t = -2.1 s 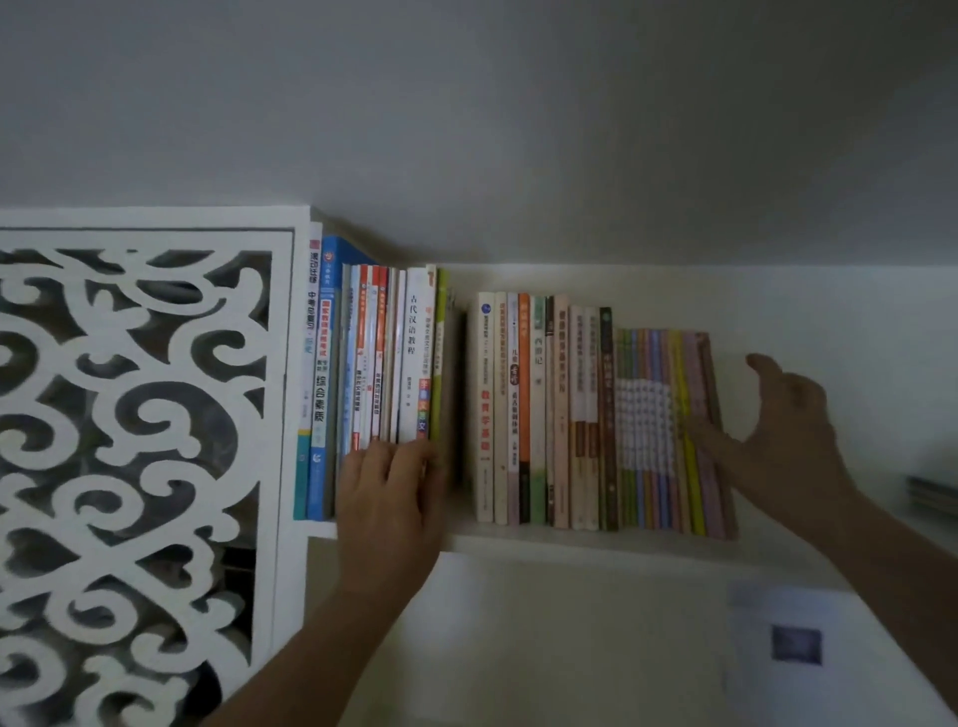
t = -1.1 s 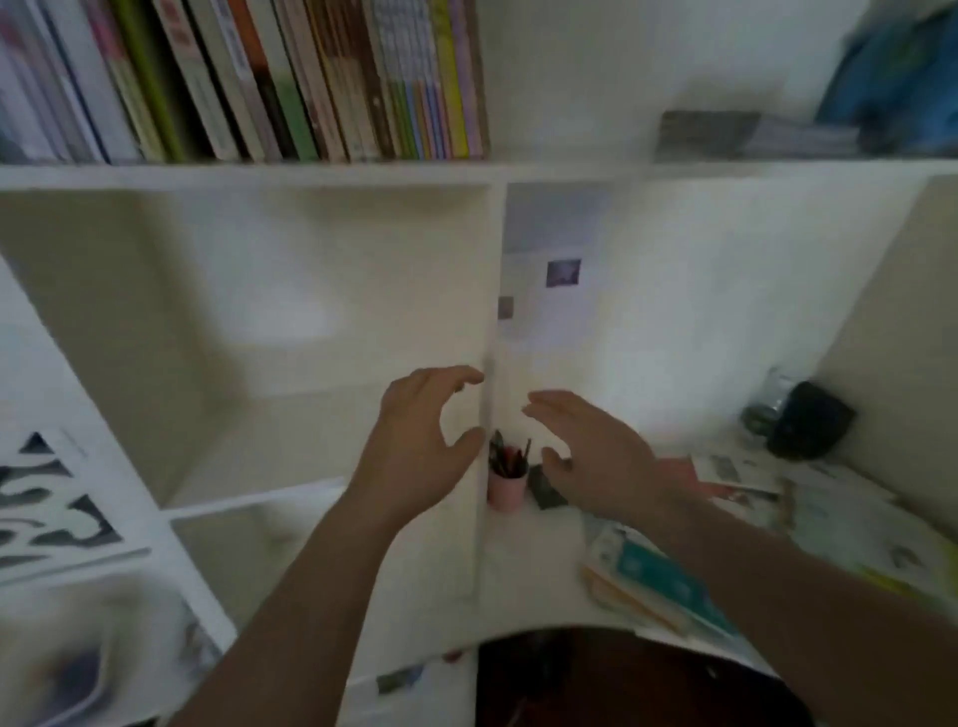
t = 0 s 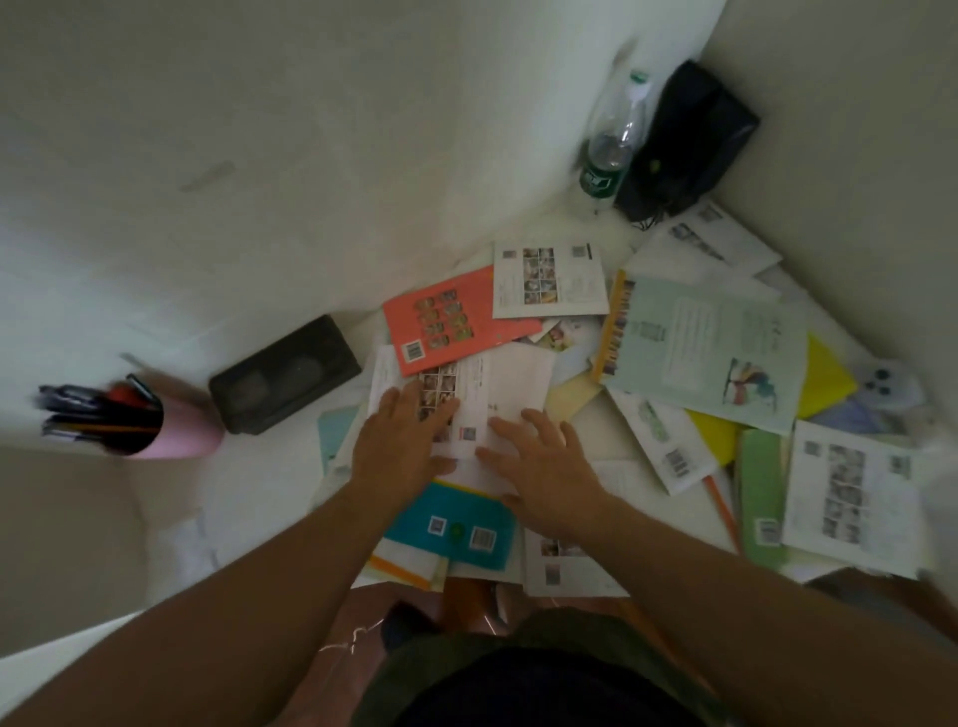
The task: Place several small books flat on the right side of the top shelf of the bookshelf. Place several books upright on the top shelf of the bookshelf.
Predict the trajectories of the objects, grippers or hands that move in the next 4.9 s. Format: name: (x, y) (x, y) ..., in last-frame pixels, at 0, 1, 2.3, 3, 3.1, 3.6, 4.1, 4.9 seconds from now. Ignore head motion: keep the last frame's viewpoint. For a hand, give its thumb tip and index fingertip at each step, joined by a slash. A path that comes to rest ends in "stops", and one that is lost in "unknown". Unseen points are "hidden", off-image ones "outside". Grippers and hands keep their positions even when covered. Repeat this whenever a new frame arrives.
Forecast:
red children's encyclopedia book: (449, 318) (449, 318) (449, 318) (449, 318) (449, 318) (449, 318) (456, 312) (408, 412)
left hand: (454, 462)/(451, 397) (398, 430)/(382, 422) unknown
right hand: (501, 496)/(478, 445) (471, 413)/(487, 390) unknown

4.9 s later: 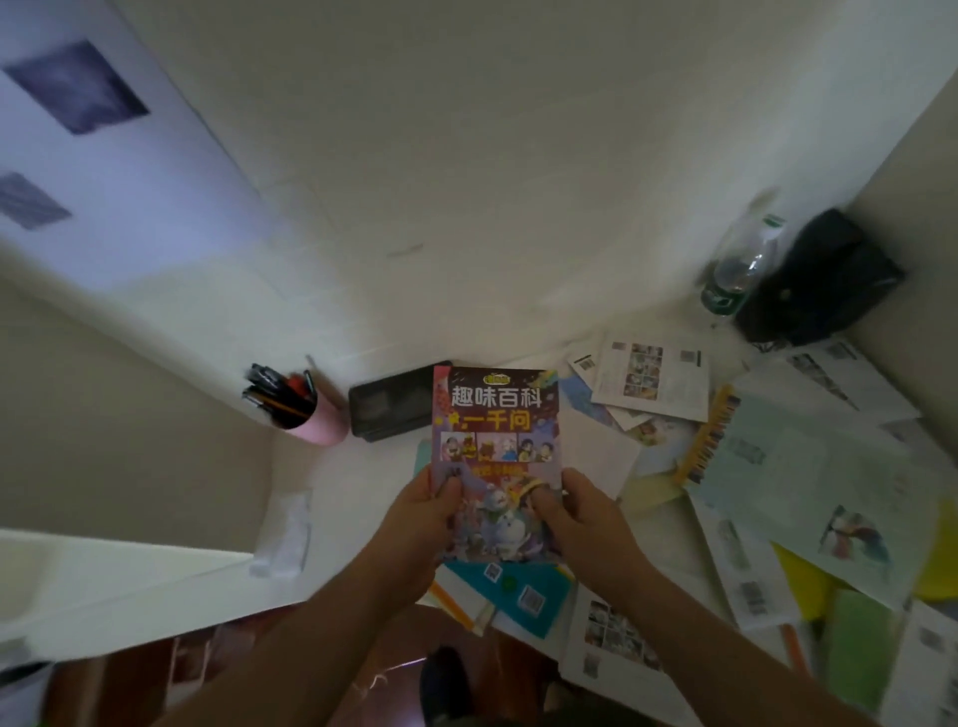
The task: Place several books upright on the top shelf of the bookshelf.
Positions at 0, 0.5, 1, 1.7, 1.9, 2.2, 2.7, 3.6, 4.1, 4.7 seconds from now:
red children's encyclopedia book: (495, 457) (338, 517) hidden hidden hidden hidden hidden hidden hidden hidden
white and teal math workbook: (566, 502) (566, 502) (566, 502) (566, 502) (566, 502) (566, 502) (566, 502) (501, 470) (503, 445) (501, 460)
left hand: (458, 477)/(475, 471) (302, 574)/(319, 549) unknown
right hand: (537, 485)/(533, 488) (412, 549)/(402, 548) unknown

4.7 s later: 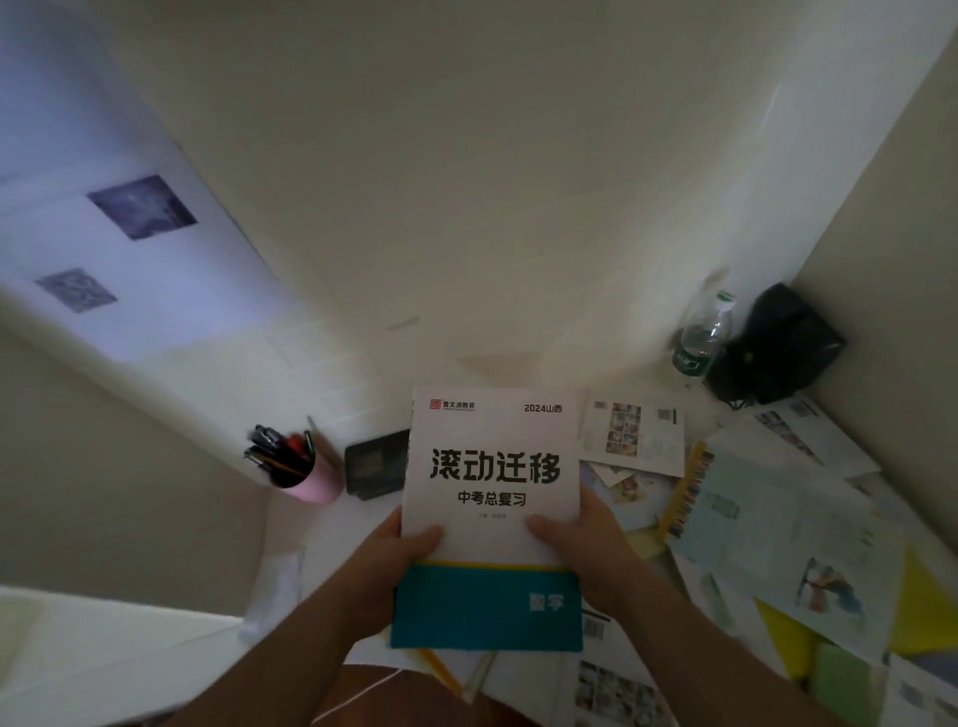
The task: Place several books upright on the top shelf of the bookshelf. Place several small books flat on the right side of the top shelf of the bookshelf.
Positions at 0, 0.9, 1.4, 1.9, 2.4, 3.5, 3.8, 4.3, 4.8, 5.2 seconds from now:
white and teal math workbook: (491, 517) outside hidden hidden hidden hidden hidden hidden hidden hidden
left hand: (440, 537)/(444, 511) outside unknown
right hand: (525, 524)/(536, 484) outside unknown

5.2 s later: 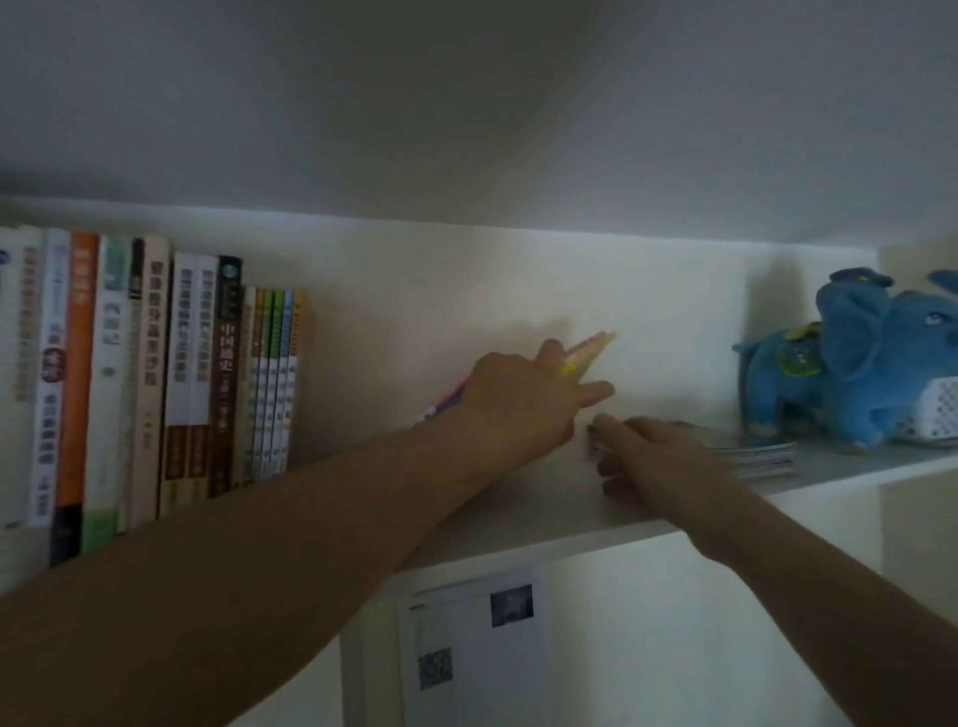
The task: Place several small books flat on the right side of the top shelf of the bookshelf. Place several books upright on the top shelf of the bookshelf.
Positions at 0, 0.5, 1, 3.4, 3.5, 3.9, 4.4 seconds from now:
red children's encyclopedia book: (576, 364) (325, 436) (302, 410) (339, 431) stops
bunch of thin colourful books: (516, 387) (237, 444) (208, 428) (263, 423) stops
left hand: (571, 407)/(608, 377) (333, 314)/(337, 265) (252, 321)/(292, 290) unknown
right hand: (595, 409)/(594, 436) (292, 244)/(368, 254) (204, 465)/(272, 339) (306, 671)/(328, 565) outside outside outside

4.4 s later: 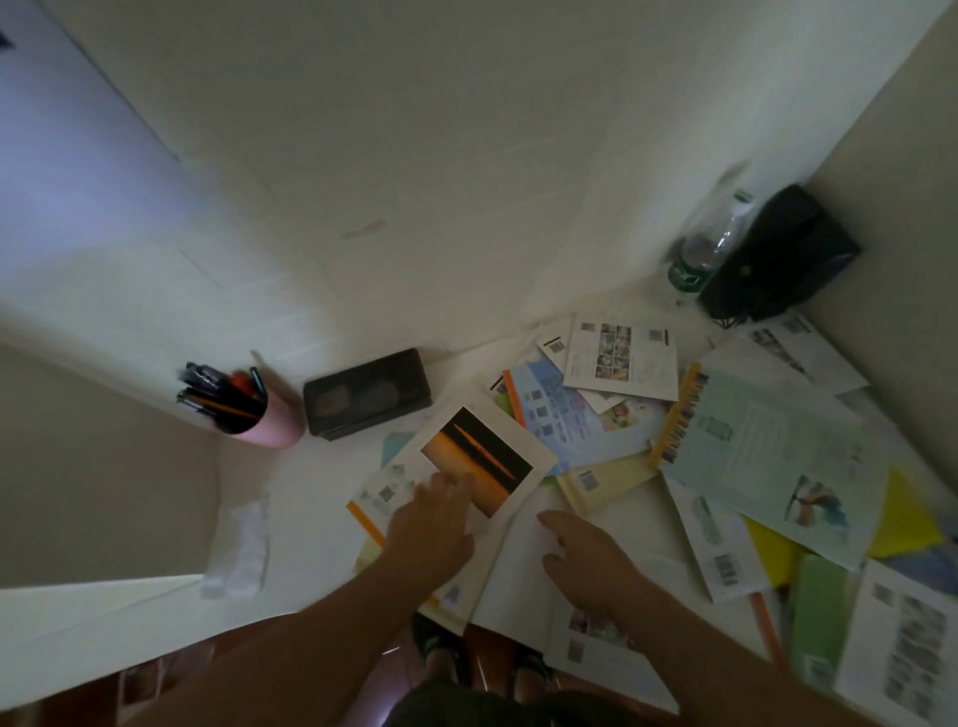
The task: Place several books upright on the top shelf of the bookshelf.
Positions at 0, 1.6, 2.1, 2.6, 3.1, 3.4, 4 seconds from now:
Reader magazine with bird cover: (452, 483) (404, 464) outside hidden hidden hidden hidden
left hand: (483, 539)/(471, 476) (363, 494)/(369, 466) unknown
right hand: (546, 552)/(544, 510) (465, 500)/(458, 478) unknown

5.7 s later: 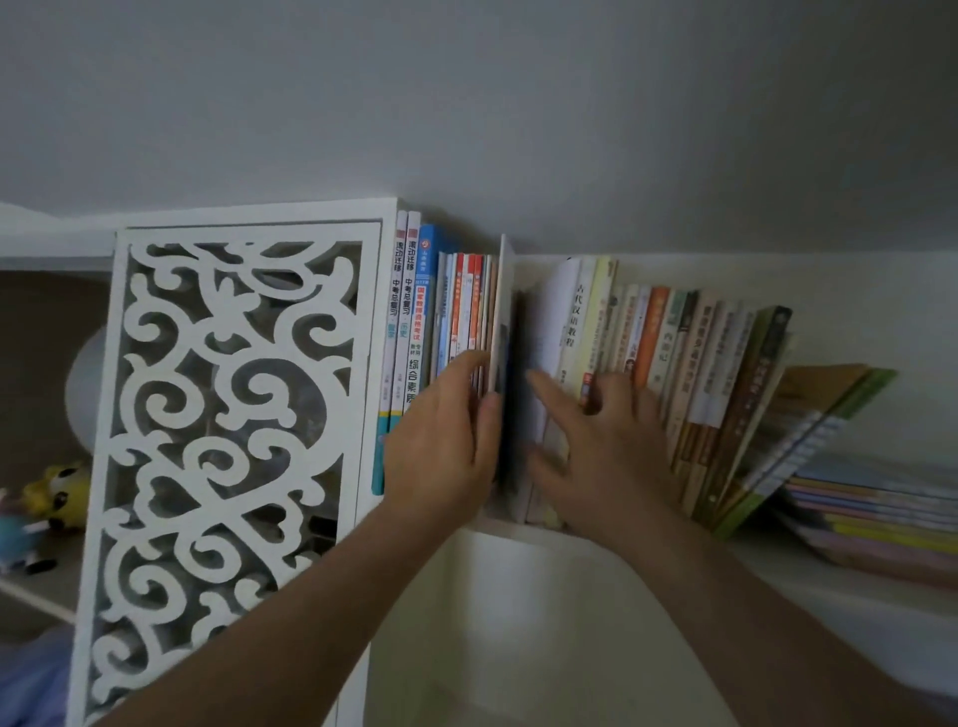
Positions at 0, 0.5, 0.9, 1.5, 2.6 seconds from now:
row of medium paperbacks: (689, 397) (660, 396) (615, 396) stops
left hand: (494, 388)/(484, 358) (509, 419)/(496, 412) (513, 427)/(495, 432) (494, 451)/(491, 440) outside
right hand: (527, 441)/(544, 367) (513, 440)/(548, 364) (518, 434)/(523, 371) (508, 432)/(521, 376) unknown

